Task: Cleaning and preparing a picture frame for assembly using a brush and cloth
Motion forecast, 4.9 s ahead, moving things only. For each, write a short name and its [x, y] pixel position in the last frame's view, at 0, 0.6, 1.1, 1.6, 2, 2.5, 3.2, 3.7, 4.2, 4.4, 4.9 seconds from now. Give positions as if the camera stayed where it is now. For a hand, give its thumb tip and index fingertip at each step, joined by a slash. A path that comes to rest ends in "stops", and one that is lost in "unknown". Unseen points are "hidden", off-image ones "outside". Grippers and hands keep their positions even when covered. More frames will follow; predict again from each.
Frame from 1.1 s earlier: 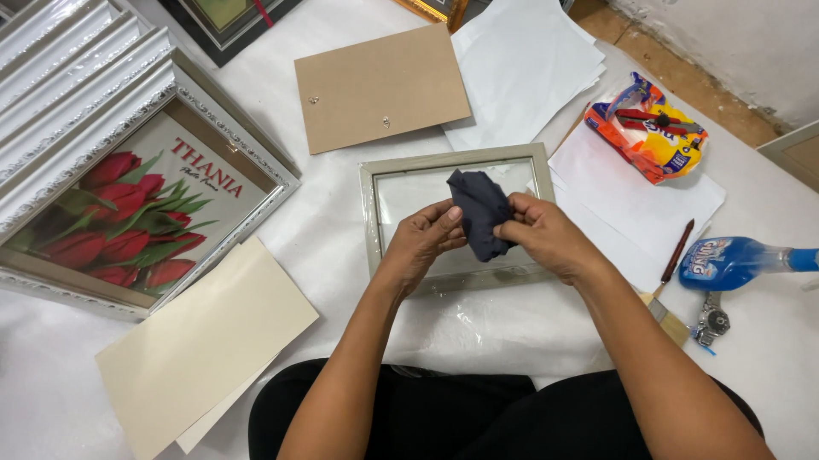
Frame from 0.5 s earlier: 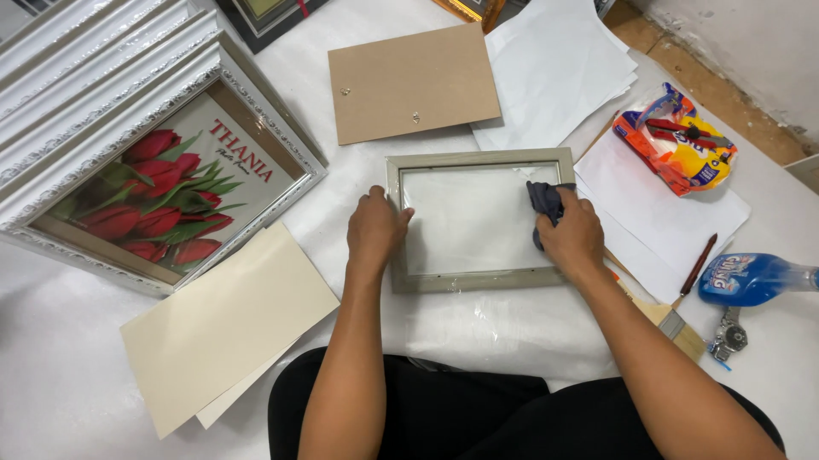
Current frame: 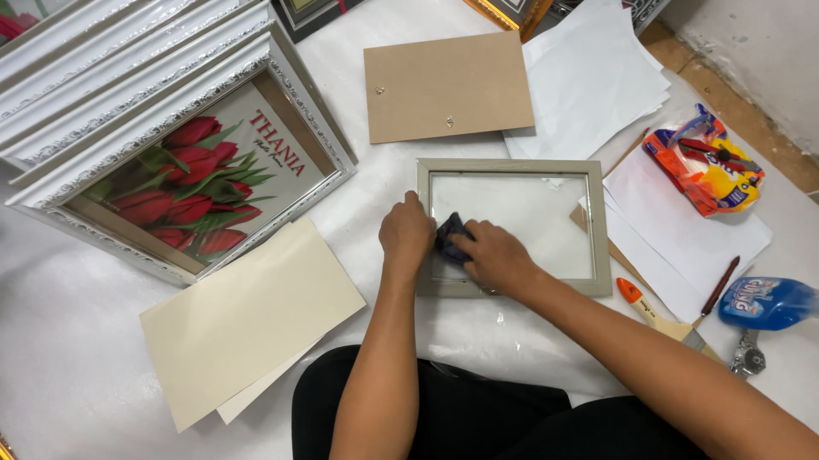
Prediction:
dark navy cleaning cloth: [452, 238] [476, 189] [540, 190] [515, 213] [509, 222] [480, 222] [538, 217] [519, 199] [462, 193] [456, 198] [519, 214]
right hand: [471, 258]/[456, 239] [485, 212]/[483, 186] [532, 210]/[541, 199] [526, 240]/[524, 214] [518, 250]/[514, 229] [493, 251]/[479, 230] [530, 247]/[537, 224] [529, 226]/[526, 199] [463, 216]/[466, 198] [473, 221]/[469, 196] [520, 241]/[520, 223]

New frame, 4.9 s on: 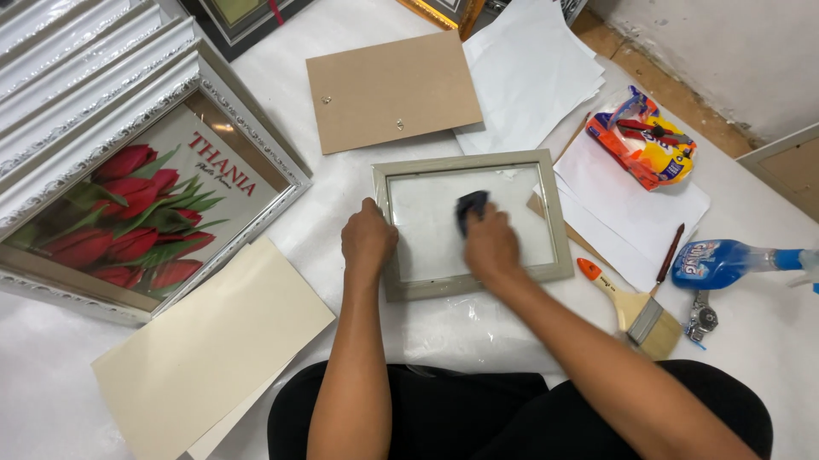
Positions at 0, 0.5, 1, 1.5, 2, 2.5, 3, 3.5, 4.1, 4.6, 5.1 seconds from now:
dark navy cleaning cloth: [471, 210] [489, 221] [406, 228] [523, 191] [576, 218] [608, 236] stops
left hand: [391, 231]/[377, 218] [388, 230]/[374, 216] [387, 228]/[375, 217] [390, 227]/[375, 215] [390, 232]/[367, 215] [442, 259]/[374, 223] [428, 239]/[366, 214] [409, 220]/[346, 211] [412, 221]/[349, 207] [419, 224]/[351, 204] [395, 222]/[363, 227]
right hand: [475, 235]/[474, 218] [510, 242]/[495, 224] [419, 249]/[410, 233] [538, 216]/[527, 193] [572, 238]/[589, 196] [526, 260]/[521, 233] [518, 261]/[508, 233] [540, 270]/[525, 239] [531, 261]/[519, 236] [535, 241]/[541, 217] [531, 232]/[546, 212]

